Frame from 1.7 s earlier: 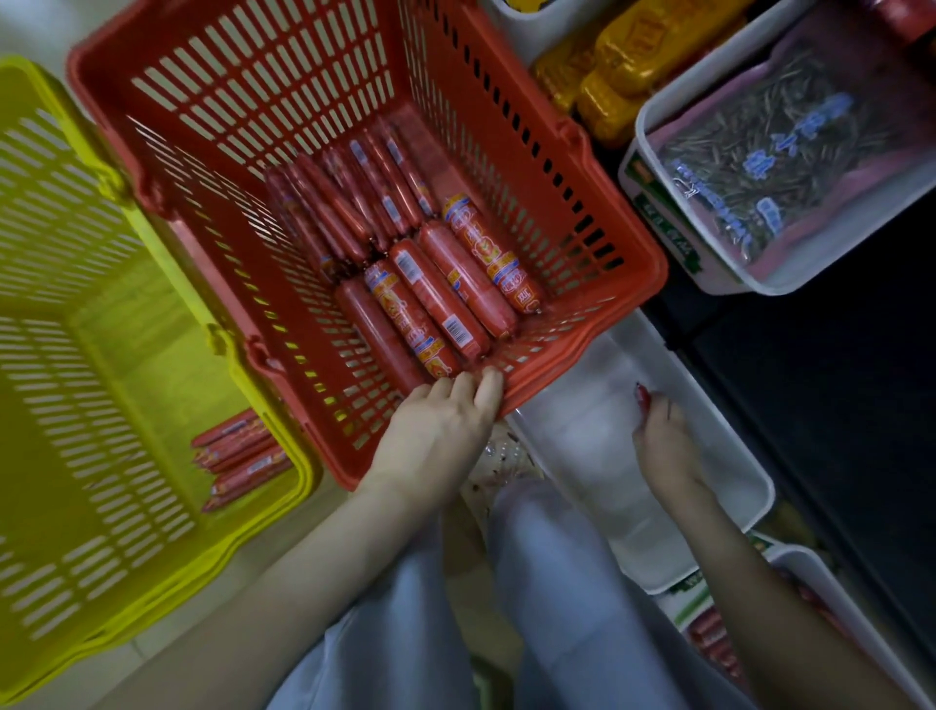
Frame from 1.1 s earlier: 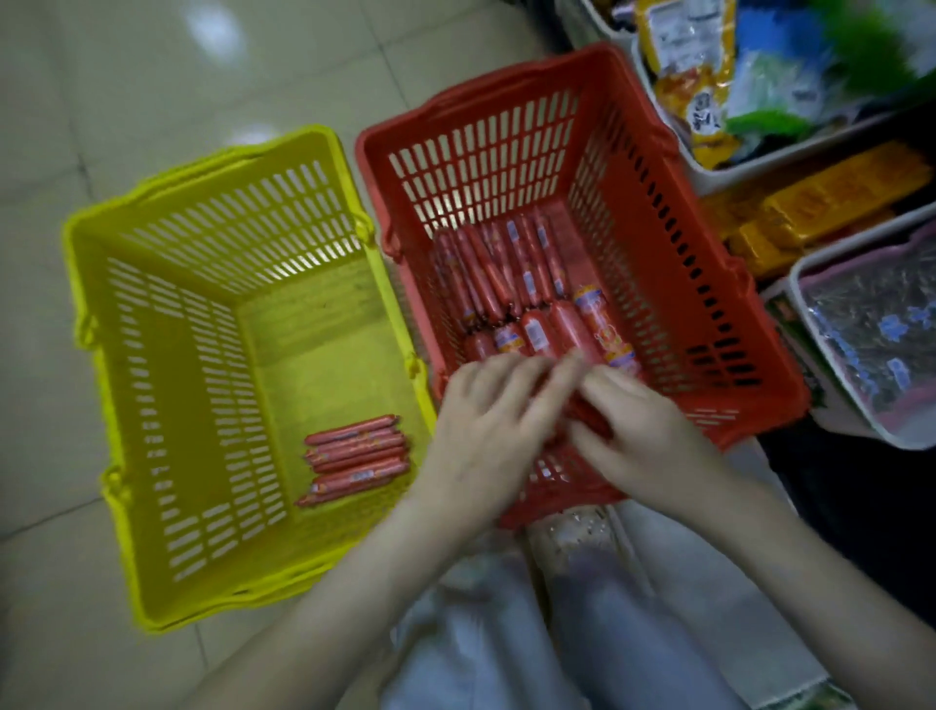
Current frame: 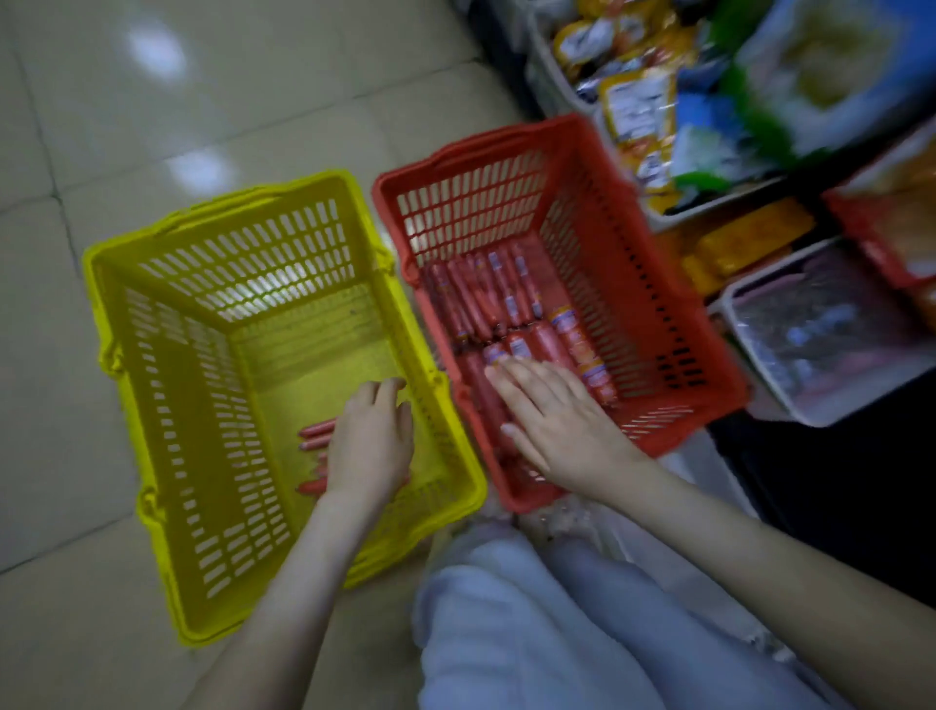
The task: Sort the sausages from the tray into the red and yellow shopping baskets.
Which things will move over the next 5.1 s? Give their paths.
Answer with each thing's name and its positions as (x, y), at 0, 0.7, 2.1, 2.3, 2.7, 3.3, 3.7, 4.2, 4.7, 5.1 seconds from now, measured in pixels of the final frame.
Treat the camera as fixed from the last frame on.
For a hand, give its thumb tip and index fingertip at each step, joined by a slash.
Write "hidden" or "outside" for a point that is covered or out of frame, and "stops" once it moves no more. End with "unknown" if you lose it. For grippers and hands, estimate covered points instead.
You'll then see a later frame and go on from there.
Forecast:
left hand: (404, 405)/(400, 384) outside (747, 702)/(751, 681) (733, 693)/(747, 677) (749, 675)/(780, 657) outside unknown
right hand: (506, 421)/(494, 367) outside outside/(801, 708) outside/(802, 680) outside outside unknown

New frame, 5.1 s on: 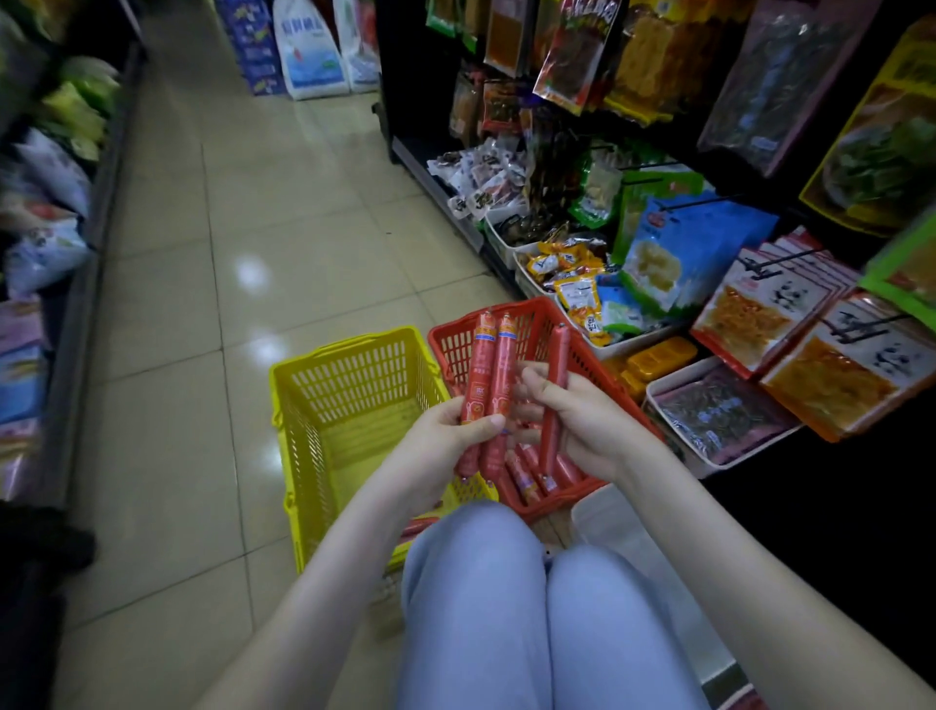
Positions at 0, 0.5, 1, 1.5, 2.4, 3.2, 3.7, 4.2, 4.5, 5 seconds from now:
pair of red sausages: (488, 395) (427, 377) (365, 401) (335, 429) (428, 359) (469, 346) (480, 386) (478, 380) stops
thin red sausage: (554, 400) (526, 402) (416, 446) (401, 504) hidden hidden hidden hidden hidden hidden
left hand: (499, 421)/(508, 410) (439, 406)/(439, 400) (369, 434)/(369, 428) (346, 465)/(344, 459) (436, 393)/(434, 390) (487, 390)/(480, 386) (475, 402)/(456, 372) (472, 400)/(463, 380) stops
right hand: (521, 372)/(501, 375) (521, 408)/(513, 391) (432, 458)/(412, 441) (411, 514)/(392, 508) (505, 422)/(494, 400) (468, 372)/(462, 371) (477, 411)/(485, 387) (473, 425)/(471, 403) (484, 432)/(478, 417) (504, 445)/(480, 416)

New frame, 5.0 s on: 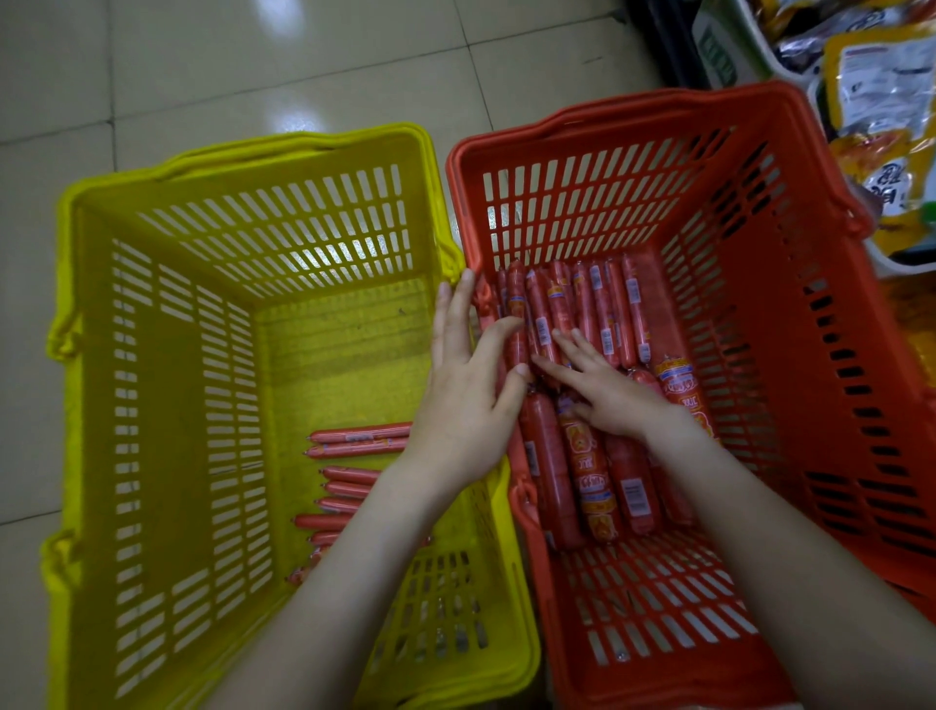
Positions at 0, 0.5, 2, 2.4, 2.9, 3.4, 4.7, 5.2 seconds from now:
left hand: (522, 357)/(520, 318) (523, 360)/(523, 321) outside outside outside outside outside unknown
right hand: (571, 406)/(538, 345) (558, 366)/(545, 314) outside outside outside outside outside unknown

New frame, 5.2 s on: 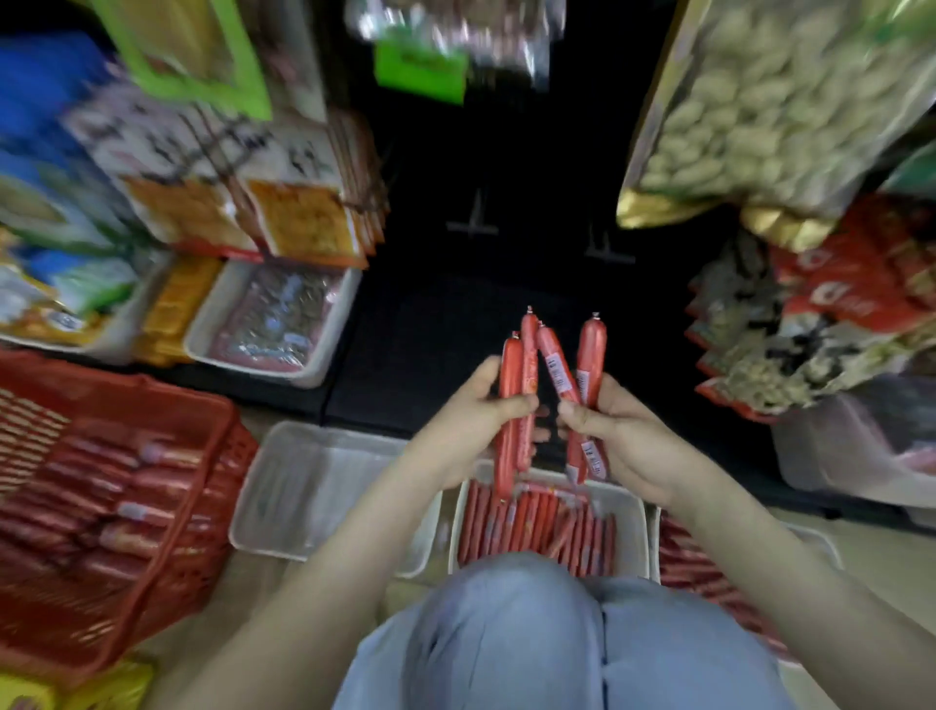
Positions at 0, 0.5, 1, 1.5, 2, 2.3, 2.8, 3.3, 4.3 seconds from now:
bunch of three thin sausages: (526, 403) (233, 563) hidden outside outside outside outside outside hidden
thick red sausage: (585, 398) (305, 568) hidden outside outside outside outside outside hidden
left hand: (536, 399)/(536, 375) (260, 589)/(207, 440) unknown
right hand: (557, 404)/(548, 375) (267, 524)/(256, 473) unknown

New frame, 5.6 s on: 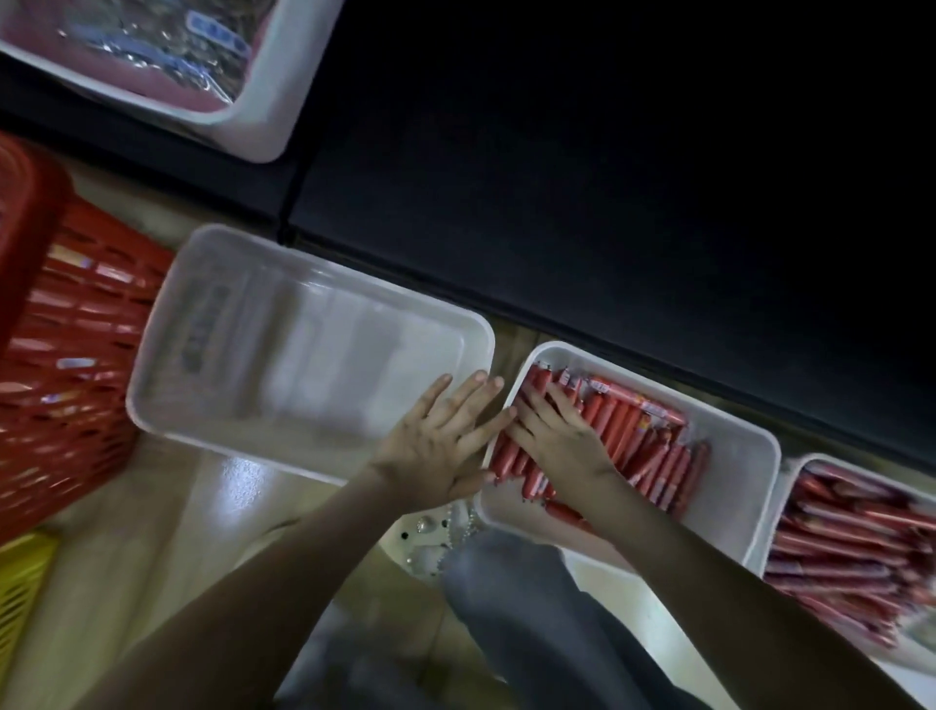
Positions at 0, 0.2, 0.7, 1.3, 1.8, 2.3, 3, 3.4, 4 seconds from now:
pair of thin red sausages: (522, 422) (522, 422) (542, 448) (734, 346) hidden hidden hidden hidden outside
bunch of three thin sausages: (556, 442) (556, 442) (569, 458) (815, 422) hidden hidden hidden hidden outside
left hand: (492, 465)/(507, 398) (493, 464)/(508, 399) (500, 461)/(514, 398) (509, 377)/(530, 296) unknown
right hand: (540, 459)/(517, 414) (542, 451)/(520, 412) (570, 462)/(551, 436) (676, 404)/(679, 384) unknown

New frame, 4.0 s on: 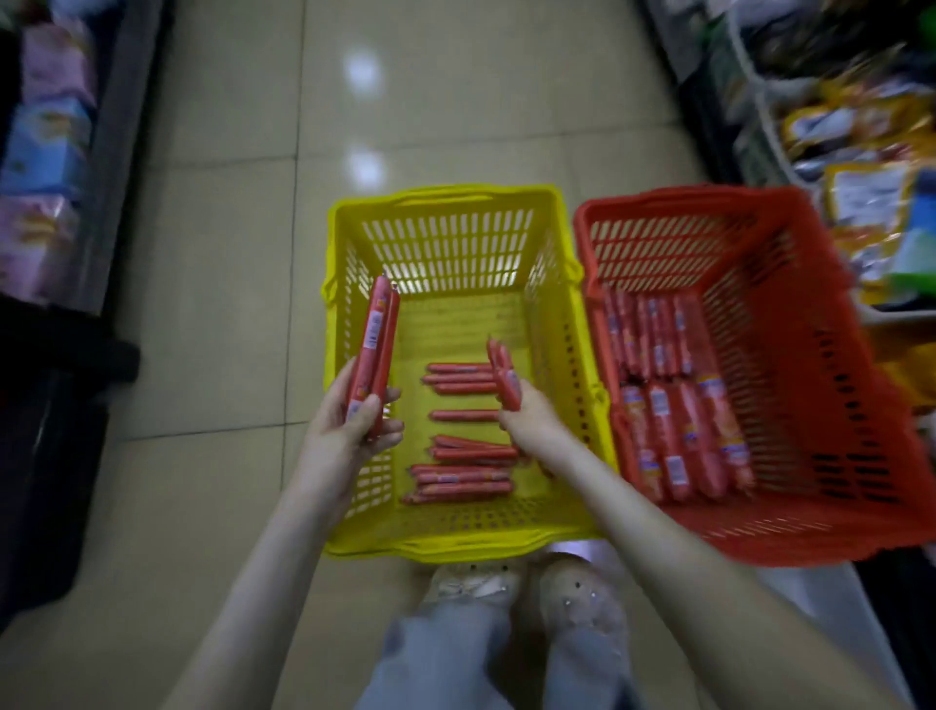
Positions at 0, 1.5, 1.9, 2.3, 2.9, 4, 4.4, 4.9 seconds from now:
bunch of three thin sausages: (506, 381) (453, 434) (455, 430) (453, 427) (461, 449) hidden hidden hidden
left hand: (375, 397)/(366, 356) (371, 425)/(354, 388) (368, 422)/(352, 393) (369, 419)/(353, 394) (425, 426)/(413, 408) outside outside outside
right hand: (501, 413)/(494, 397) (453, 471)/(431, 431) (454, 479)/(438, 427) (459, 476)/(434, 419) (649, 488)/(623, 424) outside outside outside

